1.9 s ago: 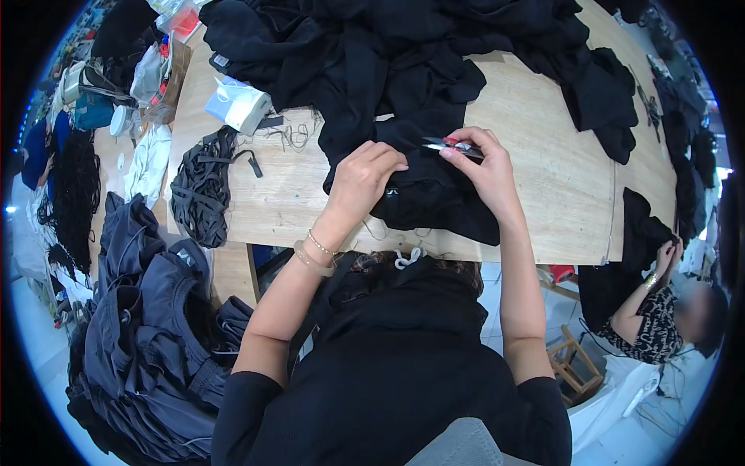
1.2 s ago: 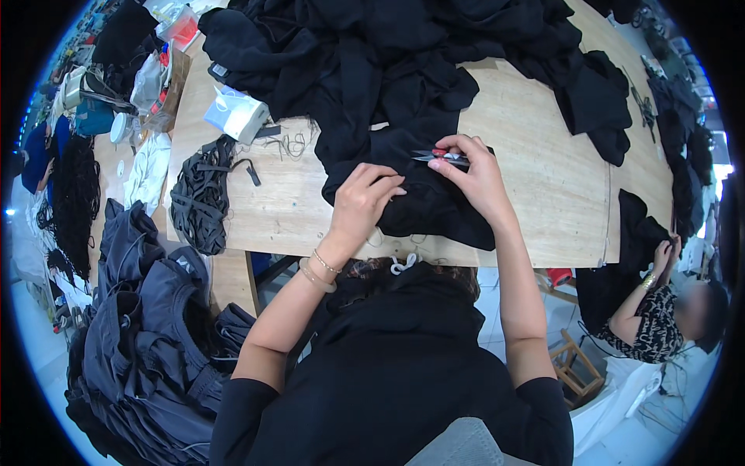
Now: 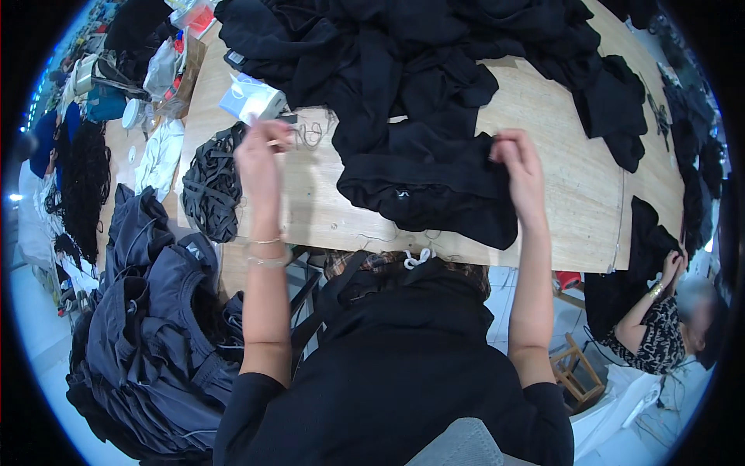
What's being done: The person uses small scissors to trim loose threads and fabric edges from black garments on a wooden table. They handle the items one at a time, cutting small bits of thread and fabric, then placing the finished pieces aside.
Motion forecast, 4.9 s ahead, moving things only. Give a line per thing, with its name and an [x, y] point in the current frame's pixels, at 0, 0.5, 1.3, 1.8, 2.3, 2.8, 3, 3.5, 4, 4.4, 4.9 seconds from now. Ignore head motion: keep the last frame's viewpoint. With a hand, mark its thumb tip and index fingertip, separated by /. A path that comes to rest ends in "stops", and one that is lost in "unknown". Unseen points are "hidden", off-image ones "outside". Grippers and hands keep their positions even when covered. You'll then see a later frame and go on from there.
red-handled thread snips: hidden hidden [522, 157] [522, 156] [573, 139] [557, 172] [517, 206] [689, 194] [617, 185] [567, 182] [520, 181]
black shorts with grey logo patch: [428, 189] [433, 191] [424, 180] [424, 178] [445, 162] [461, 162] [458, 161] [574, 189] [617, 193] [571, 195] [418, 184]
left hand: [256, 119]/[285, 139] [338, 166]/[346, 166] [316, 144]/[349, 142] [322, 145]/[355, 142] [330, 143]/[323, 127] [375, 203]/[374, 178] [361, 190]/[360, 174] [466, 174]/[457, 158] [468, 182]/[471, 193] [366, 166]/[379, 144] [336, 160]/[331, 147]
right hand: [502, 143]/[496, 139] [499, 177]/[501, 185] [510, 150]/[499, 153] [511, 150]/[500, 151] [539, 137]/[555, 139] [545, 165]/[542, 176] [503, 200]/[495, 207] [671, 189]/[671, 151] [711, 220]/[717, 194] [702, 233]/[706, 209] [504, 180]/[502, 184]

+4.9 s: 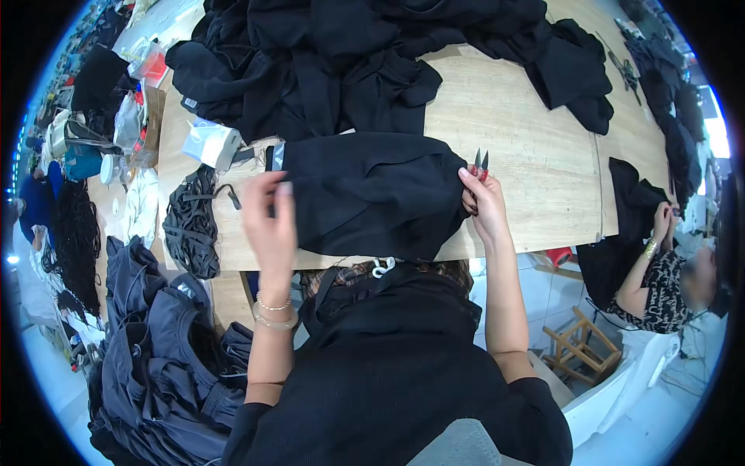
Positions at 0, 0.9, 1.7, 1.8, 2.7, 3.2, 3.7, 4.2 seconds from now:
red-handled thread snips: [480, 170] [464, 173] [435, 159] [435, 159] [484, 153] [443, 180] [441, 175] [408, 155]
black shorts with grey logo patch: [372, 193] [364, 202] [375, 206] [374, 206] [365, 196] [357, 191] [371, 199] [367, 198]
left hand: [288, 186]/[281, 175] [411, 170]/[419, 155] [400, 163]/[402, 155] [400, 163]/[402, 155] [326, 148]/[336, 142] [386, 223]/[389, 210] [370, 187]/[366, 180] [357, 177]/[353, 171]
right hand: [462, 172]/[461, 177] [442, 181]/[444, 182] [430, 170]/[448, 163] [428, 170]/[447, 162] [462, 153]/[470, 160] [432, 180]/[423, 188] [430, 179]/[422, 188] [402, 161]/[418, 156]

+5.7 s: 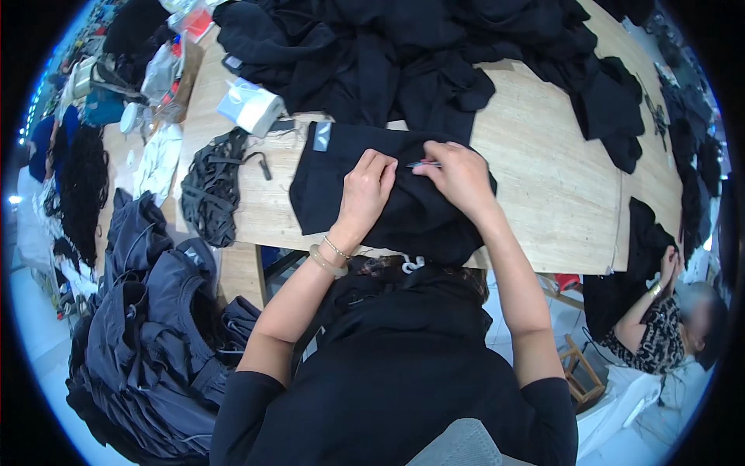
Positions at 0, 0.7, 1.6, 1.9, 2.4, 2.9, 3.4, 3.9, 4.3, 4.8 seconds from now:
red-handled thread snips: [427, 164] hidden hidden hidden [446, 175] [439, 181] [514, 154] [454, 180] [457, 159] [442, 166]
black shorts with grey logo patch: [400, 196] [392, 194] [419, 200] [424, 192] [428, 210] [424, 217] [427, 202] [419, 206] [417, 202] [412, 199]
left hand: [388, 162]/[385, 163] [328, 159]/[330, 156] [356, 126]/[354, 145] [407, 177]/[399, 145] [399, 173]/[404, 167] [371, 145]/[390, 157] [354, 135]/[378, 145] [352, 134]/[374, 146] [343, 132]/[361, 154] [342, 132]/[368, 148]
right hand: [420, 169]/[436, 160] [434, 157]/[432, 160] [464, 245]/[466, 229] [427, 207]/[433, 206] [409, 177]/[420, 172] [408, 171]/[415, 159] [474, 142]/[473, 147] [413, 163]/[416, 151] [448, 167]/[439, 185] unknown

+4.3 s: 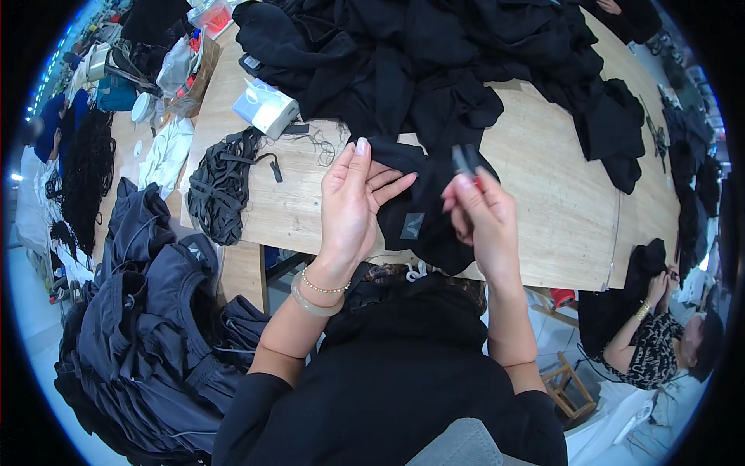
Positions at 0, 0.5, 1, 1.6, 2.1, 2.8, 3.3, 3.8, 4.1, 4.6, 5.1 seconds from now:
red-handled thread snips: [467, 171] [453, 177] [438, 183] [451, 166] [399, 131] [411, 153] [410, 154] [424, 141] [433, 176] [470, 147] [457, 182]
left hand: [361, 139]/[377, 161] [360, 139]/[384, 156] [363, 140]/[388, 155] [364, 141]/[383, 160] [384, 163]/[378, 148] [371, 153]/[375, 153] [373, 154]/[375, 153] [357, 148]/[362, 138] [379, 183]/[382, 133] [405, 179]/[415, 158] [400, 167]/[401, 150]

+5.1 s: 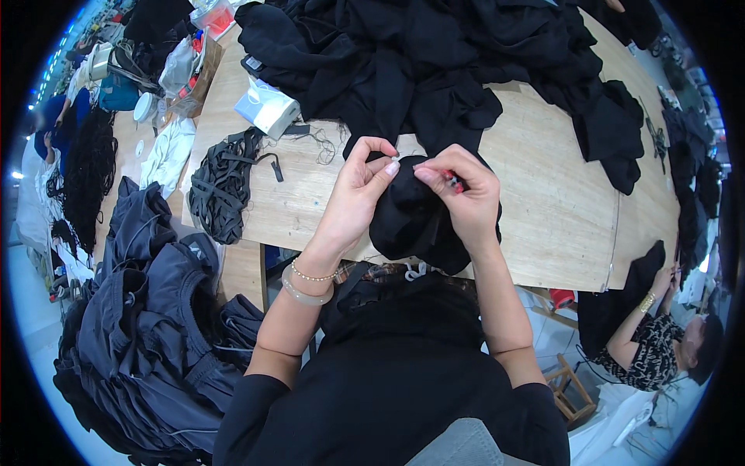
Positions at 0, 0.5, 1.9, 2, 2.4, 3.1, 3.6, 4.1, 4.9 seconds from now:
red-handled thread snips: [454, 182] [435, 149] [431, 165] [436, 175] [461, 154] [446, 175] [435, 182] [432, 186] [534, 216]
black shorts with grey logo patch: [426, 217] [422, 217] [429, 220] [427, 221] [426, 220] [434, 221] [436, 223] [434, 222] [413, 195]
left hand: [399, 167]/[399, 150] [396, 165]/[393, 166] [387, 148]/[389, 161] [379, 147]/[385, 156] [404, 185]/[410, 170] [405, 171]/[405, 181] [412, 177]/[408, 187] [409, 175]/[407, 186] [330, 179]/[336, 186]
right hand: [416, 177]/[422, 165] [418, 148]/[425, 147] [418, 179]/[426, 167] [412, 185]/[422, 173] [439, 157]/[441, 172] [438, 172]/[450, 179] [424, 177]/[431, 186] [432, 174]/[434, 192] [519, 209]/[515, 223]

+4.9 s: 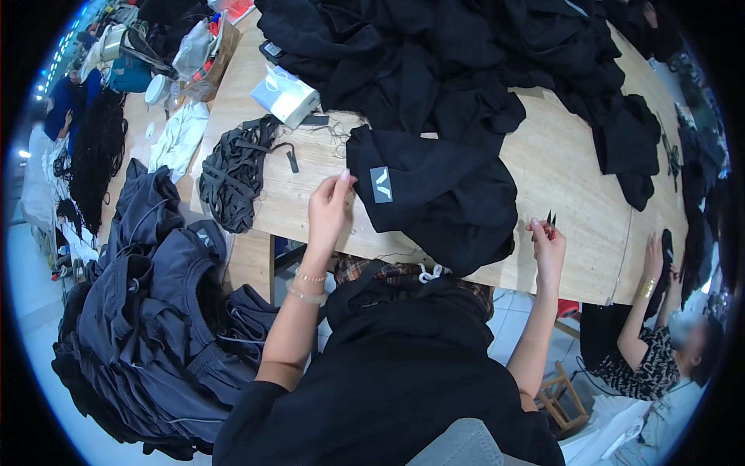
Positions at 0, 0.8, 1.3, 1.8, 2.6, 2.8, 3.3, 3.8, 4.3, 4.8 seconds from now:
red-handled thread snips: [549, 226] [506, 185] [395, 114] [475, 157] [466, 172] [469, 172] [471, 181] [476, 183] [548, 168] [530, 212]
black shorts with grey logo patch: [435, 198] [435, 198] [431, 200] [450, 215] [445, 225] [445, 226] [449, 227] [449, 228] [430, 195] [434, 196]
left hand: [348, 173]/[353, 180] [329, 159]/[325, 159] [362, 151]/[352, 130] [429, 176]/[431, 164] [439, 187]/[438, 172] [439, 187]/[438, 174] [441, 193]/[441, 182] [441, 202]/[440, 190] [313, 130]/[309, 117] [380, 186]/[362, 180]
right hand: [536, 218]/[530, 231] [491, 177]/[496, 181] [374, 129]/[372, 126] [475, 158]/[479, 161] [455, 173]/[470, 167] [459, 172]/[473, 169] [460, 180]/[476, 174] [465, 187]/[482, 179] [540, 157]/[539, 157] [520, 207]/[516, 223]

